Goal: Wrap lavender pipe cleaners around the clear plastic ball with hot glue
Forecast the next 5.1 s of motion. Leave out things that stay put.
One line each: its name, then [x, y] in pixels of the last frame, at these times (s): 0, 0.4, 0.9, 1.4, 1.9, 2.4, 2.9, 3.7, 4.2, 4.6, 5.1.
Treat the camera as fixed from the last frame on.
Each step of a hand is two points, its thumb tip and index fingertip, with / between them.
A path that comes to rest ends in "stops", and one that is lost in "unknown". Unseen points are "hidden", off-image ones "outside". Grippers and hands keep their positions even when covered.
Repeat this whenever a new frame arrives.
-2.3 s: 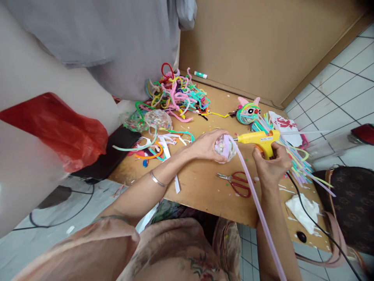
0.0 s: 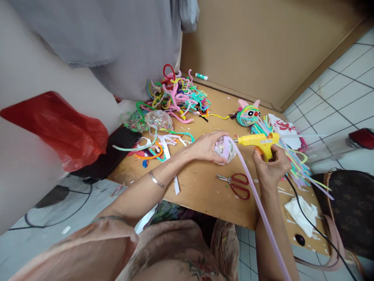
lavender pipe cleaners: [255, 192] [253, 191] [252, 192] [247, 196] [249, 194] [254, 194] [252, 191] [249, 197] [238, 196] [239, 196] [251, 200]
yellow hot glue gun: [261, 142] [260, 142] [260, 143] [254, 152] [261, 154] stops
right hand: [255, 151]/[264, 148] [256, 151]/[264, 148] [255, 150]/[264, 148] [252, 156]/[257, 158] [240, 155]/[258, 140] [239, 156]/[234, 152] [237, 157]/[231, 154] [233, 160]/[228, 156] [229, 159]/[227, 157] [229, 159]/[228, 158] [232, 158]/[229, 159]

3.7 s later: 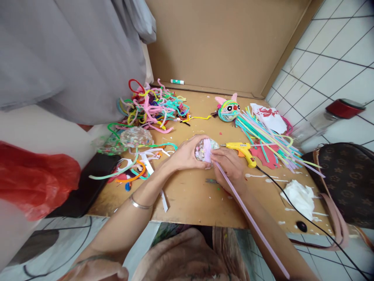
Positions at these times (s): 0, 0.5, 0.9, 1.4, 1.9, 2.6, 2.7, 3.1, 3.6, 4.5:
lavender pipe cleaners: [238, 197] [227, 198] [229, 198] [241, 199] [227, 200] [236, 200] [233, 200] [233, 200] [234, 200] [227, 199]
right hand: [215, 161]/[209, 160] [211, 162]/[208, 161] [211, 162]/[209, 161] [214, 160]/[210, 162] [209, 162]/[210, 162] [210, 161]/[209, 159] [210, 161]/[209, 160] [211, 160]/[209, 159] [210, 161]/[208, 158] [232, 154]/[228, 143]

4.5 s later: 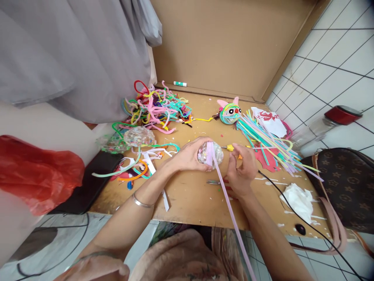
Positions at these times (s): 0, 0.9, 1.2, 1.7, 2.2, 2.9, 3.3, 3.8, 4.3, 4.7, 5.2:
lavender pipe cleaners: [228, 200] [238, 201] [249, 199] [249, 202] [250, 202] [251, 203] [253, 201] [260, 201] [258, 201] [257, 201] [254, 201]
left hand: [211, 170]/[213, 143] [210, 170]/[214, 143] [210, 170]/[213, 143] [210, 170]/[213, 143] [212, 171]/[214, 144] [210, 151]/[215, 145] [209, 152]/[213, 146] [209, 153]/[212, 146] [210, 153]/[214, 147] stops
right hand: [234, 155]/[230, 145] [219, 161]/[213, 162] [217, 160]/[213, 161] [217, 161]/[212, 162] stops

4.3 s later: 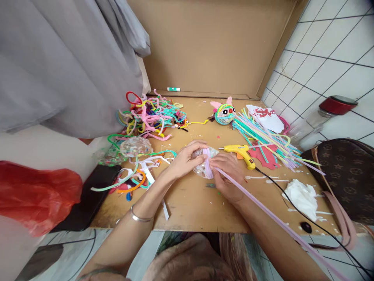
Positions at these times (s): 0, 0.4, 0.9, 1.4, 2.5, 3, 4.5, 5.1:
lavender pipe cleaners: [257, 202] [256, 203] [253, 203] [253, 203] [253, 200] [257, 202] [267, 191] [269, 181]
left hand: [206, 157]/[210, 150] [206, 156]/[209, 148] [207, 156]/[207, 146] [207, 155]/[209, 149] [209, 172]/[215, 154] [217, 184]/[216, 153] [212, 175]/[213, 151] [213, 177]/[215, 154]
right hand: [214, 167]/[210, 167] [215, 166]/[209, 167] [215, 166]/[210, 166] [214, 166]/[209, 166] [216, 163]/[211, 163] [216, 162]/[211, 162] [220, 157]/[216, 153] [220, 159]/[214, 158]

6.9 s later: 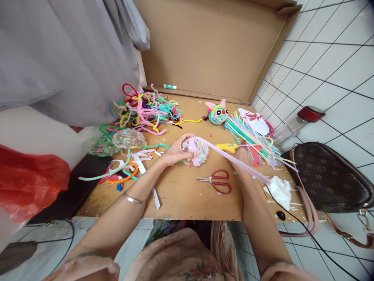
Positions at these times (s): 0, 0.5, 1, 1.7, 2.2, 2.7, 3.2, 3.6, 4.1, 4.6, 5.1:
yellow hot glue gun: [229, 148] [230, 135] [224, 137] stops
right hand: [227, 152]/[233, 153] [227, 142]/[236, 139] [223, 145]/[230, 142] stops

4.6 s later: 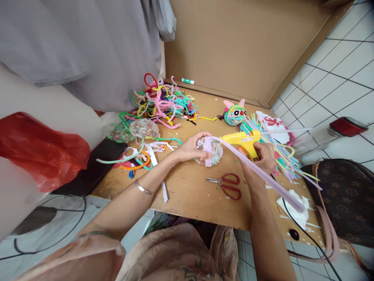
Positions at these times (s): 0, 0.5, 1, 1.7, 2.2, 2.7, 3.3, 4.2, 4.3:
yellow hot glue gun: [244, 140] [243, 140] [243, 141] [244, 140] [245, 140] [244, 140] [250, 139] [244, 148] [244, 149]
right hand: [242, 149]/[249, 148] [241, 150]/[248, 148] [241, 150]/[248, 148] [241, 149]/[248, 147] [243, 149]/[249, 148] [242, 149]/[249, 148] [243, 149]/[252, 145] [243, 153]/[245, 155] [244, 154]/[245, 155]

